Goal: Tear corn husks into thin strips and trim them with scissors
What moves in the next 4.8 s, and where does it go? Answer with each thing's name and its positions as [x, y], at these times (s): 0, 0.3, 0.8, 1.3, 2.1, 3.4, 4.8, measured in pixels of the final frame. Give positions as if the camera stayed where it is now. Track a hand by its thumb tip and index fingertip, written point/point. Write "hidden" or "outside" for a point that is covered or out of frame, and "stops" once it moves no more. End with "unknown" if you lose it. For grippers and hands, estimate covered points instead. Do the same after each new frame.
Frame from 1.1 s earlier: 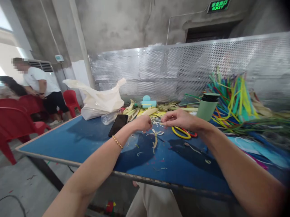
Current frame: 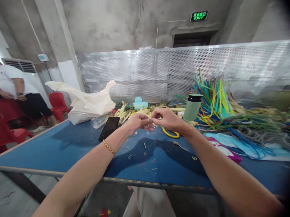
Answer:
pale corn husk piece: [151, 122] [150, 121] [150, 117] [150, 115] stops
left hand: [154, 121]/[153, 123] [152, 124]/[152, 123] [155, 120]/[156, 119] [154, 118]/[155, 117] [155, 118]/[154, 119] [153, 118]/[150, 117] [156, 117]/[155, 116]
right hand: [154, 120]/[153, 121] [153, 120]/[153, 121] [154, 115]/[153, 117] [155, 115]/[154, 117] [154, 115]/[153, 116] [154, 115]/[152, 117] [155, 111]/[156, 115]

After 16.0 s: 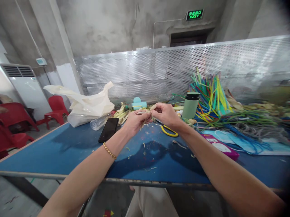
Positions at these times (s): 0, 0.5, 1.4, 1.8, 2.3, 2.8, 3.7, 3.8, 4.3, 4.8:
pale corn husk piece: [150, 111] [150, 111] [145, 111] [143, 107] [142, 108] [145, 109] [147, 110] [148, 110] stops
left hand: [152, 114]/[150, 114] [151, 114]/[149, 113] [149, 114]/[147, 113] [145, 111]/[143, 111] [144, 111]/[143, 111] [146, 112]/[145, 112] [149, 114]/[146, 114] [149, 114]/[147, 114] stops
right hand: [152, 113]/[151, 114] [151, 112]/[150, 113] [148, 110]/[148, 113] [164, 95]/[165, 98] [175, 122]/[176, 125] [173, 127]/[170, 122] [180, 109]/[179, 111] [183, 110]/[183, 111] [186, 110]/[187, 110] [187, 98]/[185, 99]

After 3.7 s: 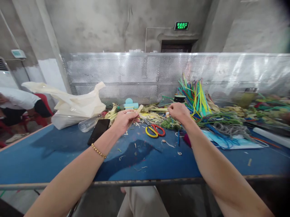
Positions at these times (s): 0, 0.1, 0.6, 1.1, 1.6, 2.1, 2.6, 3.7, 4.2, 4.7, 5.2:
tangle of green fiber strips: [171, 124] [171, 124] [176, 119] [174, 118] [179, 113] [178, 127] [170, 129] [176, 117] [176, 125] [173, 126] [171, 123]
right hand: [169, 110]/[168, 112] [171, 111]/[171, 112] [174, 111]/[175, 111] [175, 100]/[173, 101] [183, 89]/[179, 88] [170, 97]/[168, 99] [152, 114]/[153, 117] [178, 109]/[177, 108] [168, 120]/[164, 122] [169, 121]/[166, 121] [169, 120]/[170, 117]

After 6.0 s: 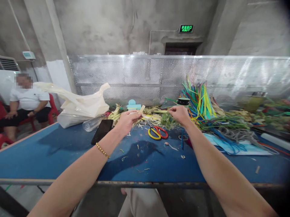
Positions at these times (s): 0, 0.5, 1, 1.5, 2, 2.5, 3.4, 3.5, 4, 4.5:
pale corn husk piece: [141, 112] [141, 111] [142, 112] [141, 112] [142, 112] [145, 114] [129, 106] [127, 103] [129, 105] [145, 115]
tangle of green fiber strips: [169, 121] [171, 127] [174, 129] [170, 121] [167, 120] [159, 134] [163, 124] [163, 123] [174, 129] [170, 131]
left hand: [142, 114]/[141, 113] [143, 115]/[142, 114] [143, 114]/[142, 114] [143, 115]/[142, 114] [143, 115]/[143, 115] [147, 118]/[146, 117] [131, 106]/[131, 106] [127, 104]/[127, 103] [130, 107]/[130, 106] [145, 119]/[145, 118]
right hand: [170, 110]/[169, 111] [162, 115]/[161, 116] [169, 125]/[179, 127] [165, 107]/[168, 111] [165, 110]/[167, 111] [151, 117]/[150, 115] unknown

